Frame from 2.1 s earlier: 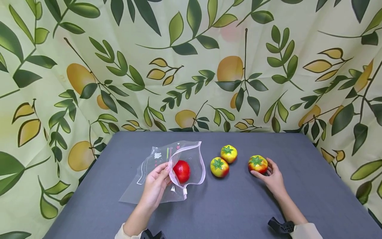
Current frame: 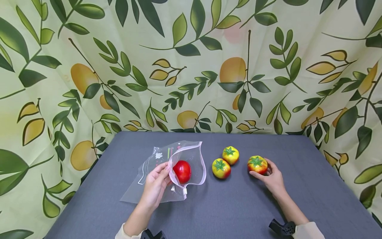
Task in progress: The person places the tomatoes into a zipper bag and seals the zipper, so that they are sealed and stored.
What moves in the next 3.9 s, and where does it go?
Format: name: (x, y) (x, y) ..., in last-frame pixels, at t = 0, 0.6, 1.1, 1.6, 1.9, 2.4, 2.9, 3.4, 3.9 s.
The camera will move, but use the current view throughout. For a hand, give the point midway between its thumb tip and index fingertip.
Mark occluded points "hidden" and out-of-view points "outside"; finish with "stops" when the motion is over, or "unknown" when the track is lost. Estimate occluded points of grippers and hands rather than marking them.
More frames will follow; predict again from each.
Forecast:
red and yellow tomato: (257, 165) (254, 165) (252, 165) (249, 165) (247, 165) (244, 166) (241, 166) (238, 167) (236, 168)

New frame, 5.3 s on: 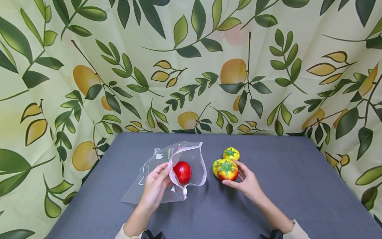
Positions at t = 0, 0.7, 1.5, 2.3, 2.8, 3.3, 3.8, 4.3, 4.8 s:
red and yellow tomato: (227, 171) (220, 169) (213, 168) (207, 168) (199, 171) (195, 166) (190, 164) (187, 161) (187, 161)
right hand: (230, 170) (223, 169) (216, 169) (211, 169) (202, 173) (199, 168) (197, 170) (196, 177) (205, 181)

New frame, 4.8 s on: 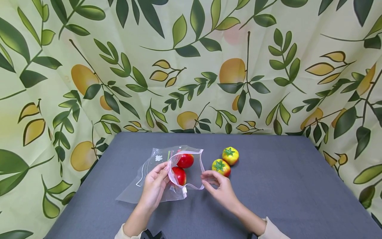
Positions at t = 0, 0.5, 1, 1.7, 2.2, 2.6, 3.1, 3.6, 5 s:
right hand: (204, 181) (209, 181) (215, 176) (222, 169) (226, 168) (227, 168) (224, 169) (222, 171) (222, 172)

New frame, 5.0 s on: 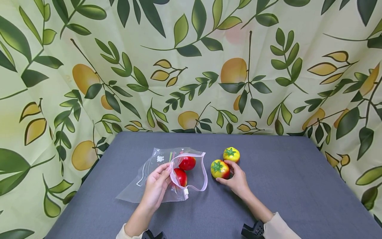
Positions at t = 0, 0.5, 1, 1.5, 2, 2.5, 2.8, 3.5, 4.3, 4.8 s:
red and yellow tomato: (187, 162) (187, 162) (187, 162) (187, 162) (187, 162) (187, 162) (187, 162) (187, 162) (184, 158) (166, 163)
yellow and red tomato: (220, 169) (220, 169) (219, 170) (218, 170) (216, 171) (212, 172) (208, 174) (204, 175) (200, 169) (192, 171)
right hand: (223, 172) (223, 172) (222, 172) (221, 172) (219, 173) (214, 175) (211, 176) (206, 177) (203, 170) (205, 172)

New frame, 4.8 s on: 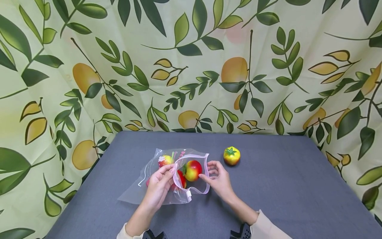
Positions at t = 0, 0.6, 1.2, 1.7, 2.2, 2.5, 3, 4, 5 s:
yellow and red tomato: (193, 171) (192, 179) stops
right hand: (205, 172) (208, 178) (211, 177) (214, 176) (218, 175) (219, 174) (227, 171) (236, 165) (241, 161)

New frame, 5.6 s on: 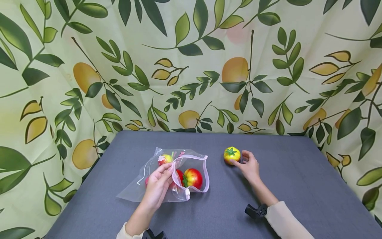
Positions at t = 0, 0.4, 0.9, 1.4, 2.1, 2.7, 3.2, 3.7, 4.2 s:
right hand: (241, 157) (240, 158) (237, 157) (237, 158) (237, 158) (237, 159) (236, 160) (235, 162) (234, 163)

